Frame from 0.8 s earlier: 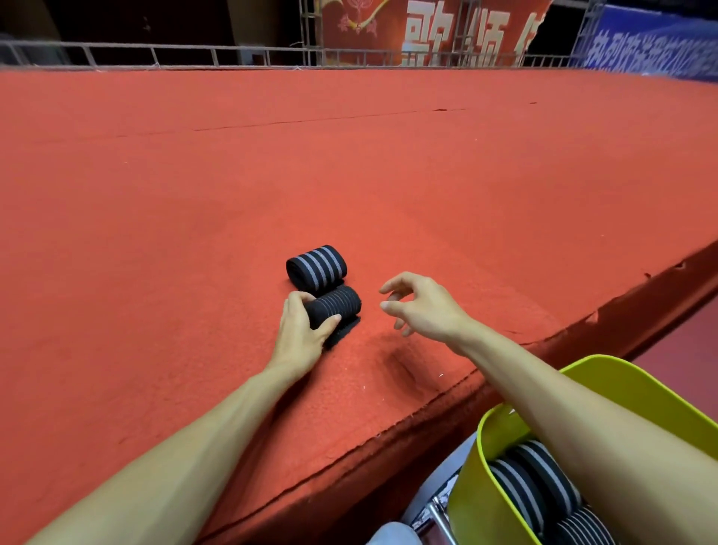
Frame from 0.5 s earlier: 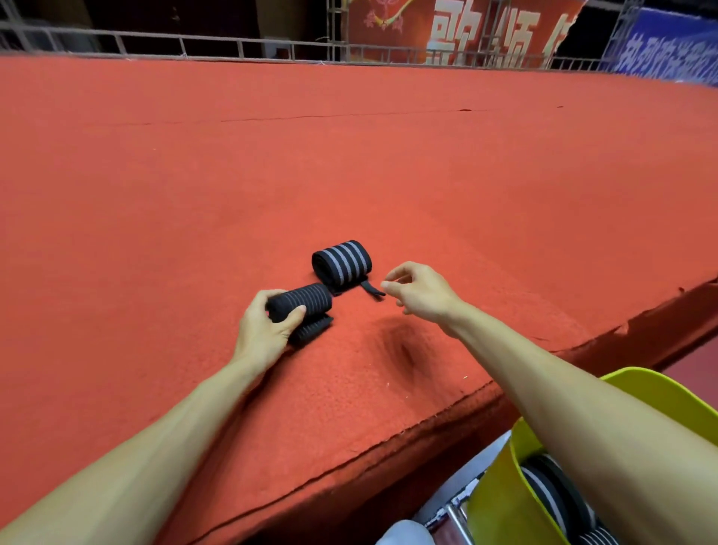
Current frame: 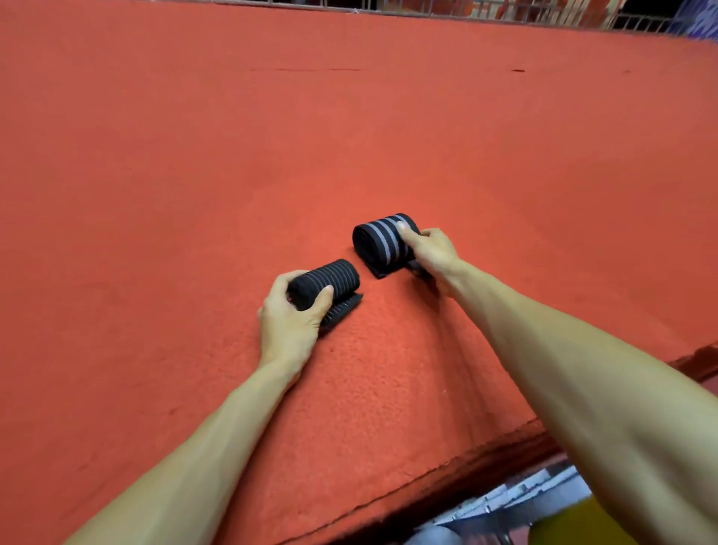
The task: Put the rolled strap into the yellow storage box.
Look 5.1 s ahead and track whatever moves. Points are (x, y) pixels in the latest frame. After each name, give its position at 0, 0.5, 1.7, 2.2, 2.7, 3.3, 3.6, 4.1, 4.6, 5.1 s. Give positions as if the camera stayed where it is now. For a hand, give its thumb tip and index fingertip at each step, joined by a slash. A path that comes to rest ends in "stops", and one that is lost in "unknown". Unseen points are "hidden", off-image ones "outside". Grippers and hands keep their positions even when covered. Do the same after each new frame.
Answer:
black rolled strap with thin stripes: (325, 285) (311, 285) hidden hidden hidden outside outside outside stops
black rolled strap with wide grey stripes: (385, 243) (369, 245) outside outside hidden hidden hidden hidden outside outside
left hand: (328, 287)/(312, 274) (318, 284)/(301, 272) outside outside outside outside outside outside outside outside
right hand: (395, 223)/(404, 245) (358, 245)/(374, 245) outside outside outside outside outside outside outside outside

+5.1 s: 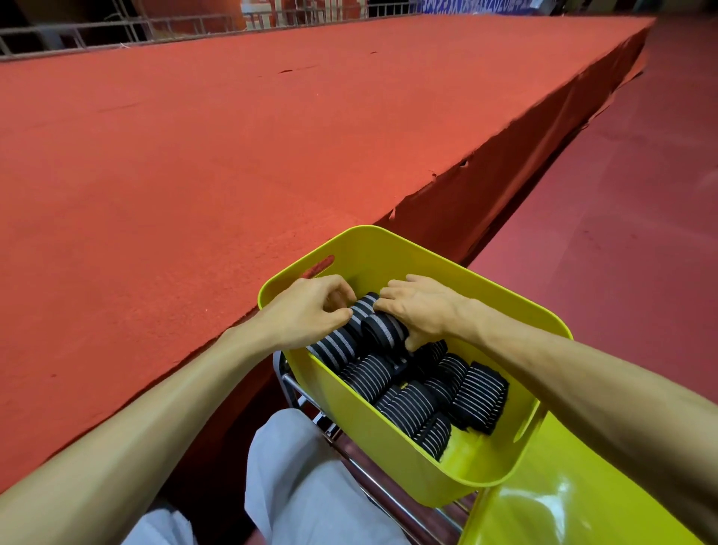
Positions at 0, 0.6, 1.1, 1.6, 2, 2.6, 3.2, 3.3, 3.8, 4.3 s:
black rolled strap with wide grey stripes: (385, 330) (385, 270) (397, 313) (393, 330) (414, 351) (414, 351) (414, 351) (414, 351) (414, 351) hidden
yellow box lid: (567, 494) (567, 494) (567, 494) (567, 494) (567, 494) (567, 494) (614, 483) (621, 482) outside (407, 241)
left hand: (353, 308)/(356, 297) (393, 271)/(381, 251) (383, 321)/(376, 294) (384, 312)/(387, 308) (419, 345)/(423, 343) (470, 527)/(450, 524) (566, 519)/outside (606, 494)/(623, 528) (662, 295)/(708, 306) (340, 305)/(327, 302)
right hand: (402, 345)/(372, 304) (397, 291)/(370, 227) (402, 314)/(392, 287) (409, 318)/(416, 310) (494, 302)/(494, 287) (534, 514)/(545, 478) outside/(597, 481) outside/(625, 479) outside (532, 289)/(583, 266)

